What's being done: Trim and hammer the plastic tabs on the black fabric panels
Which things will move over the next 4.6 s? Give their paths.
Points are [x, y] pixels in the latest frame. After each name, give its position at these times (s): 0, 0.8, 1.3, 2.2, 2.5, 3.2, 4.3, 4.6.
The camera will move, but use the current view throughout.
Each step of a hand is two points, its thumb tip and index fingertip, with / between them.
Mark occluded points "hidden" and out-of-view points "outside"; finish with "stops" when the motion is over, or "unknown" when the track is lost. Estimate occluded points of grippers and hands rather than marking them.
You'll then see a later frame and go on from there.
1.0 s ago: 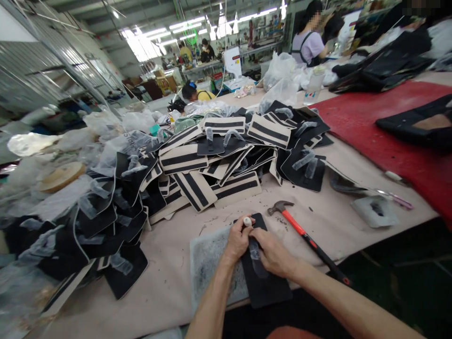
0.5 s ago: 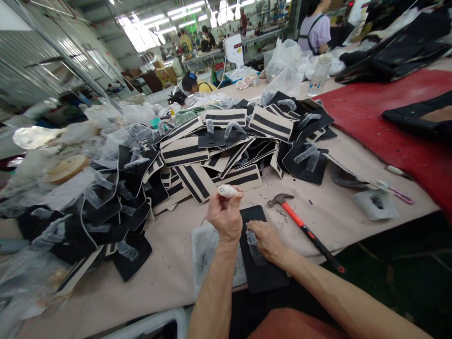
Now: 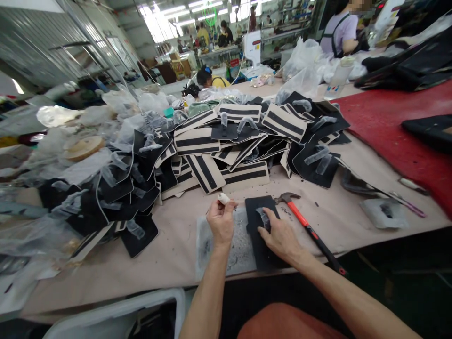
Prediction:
claw hammer with red and black handle: [311, 232] [311, 232] [311, 232] [299, 214] [295, 209] [303, 217] [311, 225] [311, 225]
small white-handled punch tool: [225, 200] [247, 201] [252, 203] [256, 207] [256, 206] [255, 207] [221, 210] [221, 211]
black fabric panel with plastic tab: [266, 233] [266, 241] [267, 240] [268, 243] [268, 243] [268, 243] [264, 224] hidden
left hand: [233, 200]/[230, 200] [250, 201]/[249, 201] [256, 206]/[255, 204] [259, 209]/[261, 208] [258, 210]/[261, 208] [258, 211]/[261, 206] [227, 208]/[226, 211] unknown
right hand: [263, 226]/[263, 209] [260, 236]/[259, 221] [262, 236]/[261, 218] [292, 211]/[299, 218] [292, 207]/[298, 214] [298, 214]/[301, 225] [270, 201]/[266, 200] unknown

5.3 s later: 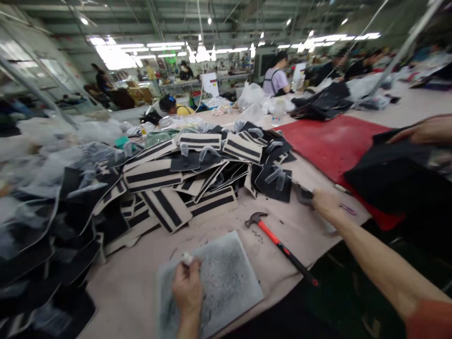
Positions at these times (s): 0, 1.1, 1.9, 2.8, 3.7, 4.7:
claw hammer with red and black handle: [280, 245] [280, 245] [280, 245] [280, 245] [258, 240] [275, 243]
small white-handled punch tool: [188, 260] [190, 258] [213, 240] [223, 239] [226, 244] [223, 244]
black fabric panel with plastic tab: [305, 195] [241, 284] [240, 283] [241, 283] [231, 294] [231, 294]
left hand: [196, 259]/[195, 262] [198, 256]/[197, 257] [218, 239]/[217, 236] [226, 242]/[227, 239] [228, 247]/[230, 242] [226, 250]/[226, 236]
right hand: [317, 195]/[316, 197] [248, 273]/[231, 256] [238, 256]/[228, 256] [248, 252]/[241, 247] [251, 242]/[261, 246] [270, 241]/[272, 242]

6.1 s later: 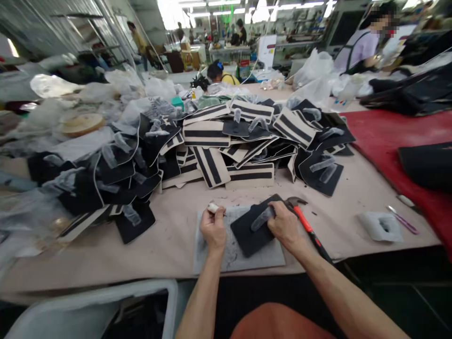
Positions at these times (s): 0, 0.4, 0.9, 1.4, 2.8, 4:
claw hammer with red and black handle: [309, 230] [309, 230] [309, 230] [309, 230] [314, 231] [305, 217]
small white-handled punch tool: [213, 208] [215, 214] [219, 215] [243, 203] [260, 206] [260, 209]
black fabric panel with plastic tab: [258, 226] [261, 230] [265, 235] [267, 241] [268, 246] [268, 246]
left hand: [222, 208]/[220, 208] [221, 214]/[220, 216] [225, 214]/[224, 215] [249, 203]/[246, 202] [262, 210]/[265, 206] [261, 212]/[264, 210]
right hand: [275, 215]/[268, 207] [277, 228]/[273, 221] [273, 236]/[278, 239] [265, 236]/[264, 252] [309, 233]/[310, 229] [302, 217]/[308, 224]

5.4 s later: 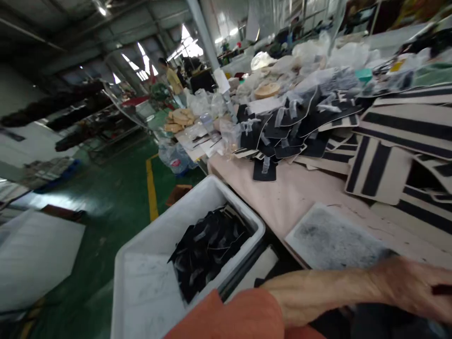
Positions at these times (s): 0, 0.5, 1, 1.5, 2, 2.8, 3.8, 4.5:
small white-handled punch tool: hidden hidden [329, 197] [345, 214] [354, 214] [371, 214] [417, 238] [430, 257]
black fabric panel with beige striped back: [378, 170] [378, 170] [378, 170] [367, 162] [363, 254] [400, 299] [403, 302] [411, 310]

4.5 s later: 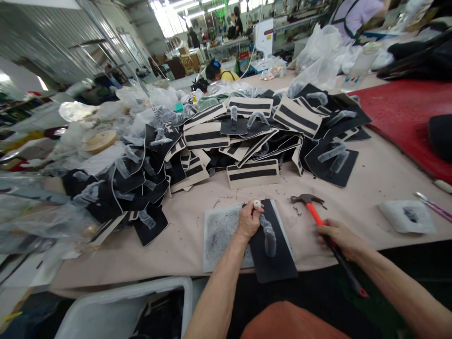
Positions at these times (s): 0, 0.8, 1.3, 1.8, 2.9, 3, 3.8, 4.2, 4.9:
claw hammer with red and black handle: [326, 235] [293, 213] [308, 211] [323, 228] [323, 228] [323, 228] [323, 228] [323, 228] [321, 214]
small white-handled punch tool: [257, 205] [256, 209] [256, 205] [255, 207] [248, 198] [249, 198] [255, 197] [260, 199] [267, 203]
left hand: [261, 209]/[262, 206] [260, 209]/[262, 208] [259, 210]/[262, 208] [258, 210]/[262, 205] [254, 199]/[252, 198] [255, 199]/[253, 197] [260, 198]/[258, 197] [264, 201]/[264, 200] [268, 206]/[271, 204]
right hand: [317, 228]/[319, 231] [285, 211]/[294, 217] [301, 208]/[306, 220] [261, 228]/[254, 224] [272, 235]/[270, 218] [272, 235]/[269, 218] [268, 233]/[266, 223] [269, 232]/[267, 220] [316, 212]/[313, 221]

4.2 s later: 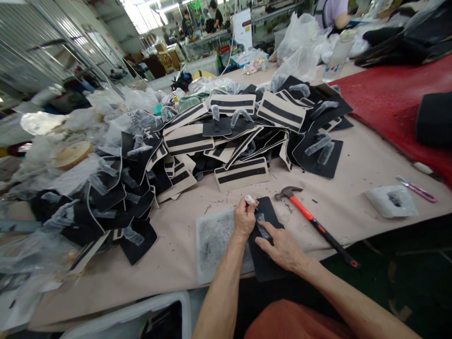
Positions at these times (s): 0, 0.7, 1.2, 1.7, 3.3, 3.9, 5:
claw hammer with red and black handle: [316, 223] [310, 211] [307, 201] [301, 212] [315, 230] stops
small white-handled punch tool: [251, 201] [257, 204] [256, 202] [255, 204] hidden [213, 217] [224, 208]
black fabric panel with beige striped back: [268, 239] [269, 242] [269, 242] [269, 242] [158, 263] hidden hidden
black fabric panel with beige striped back: [242, 174] [242, 174] [242, 174] [242, 174] [242, 174] [238, 176] [264, 240]
right hand: [261, 235]/[259, 222] [306, 210]/[304, 219] [297, 208]/[303, 215] [295, 214]/[303, 221] [203, 238]/[193, 227] [256, 172]/[256, 172] [251, 232]/[251, 217]

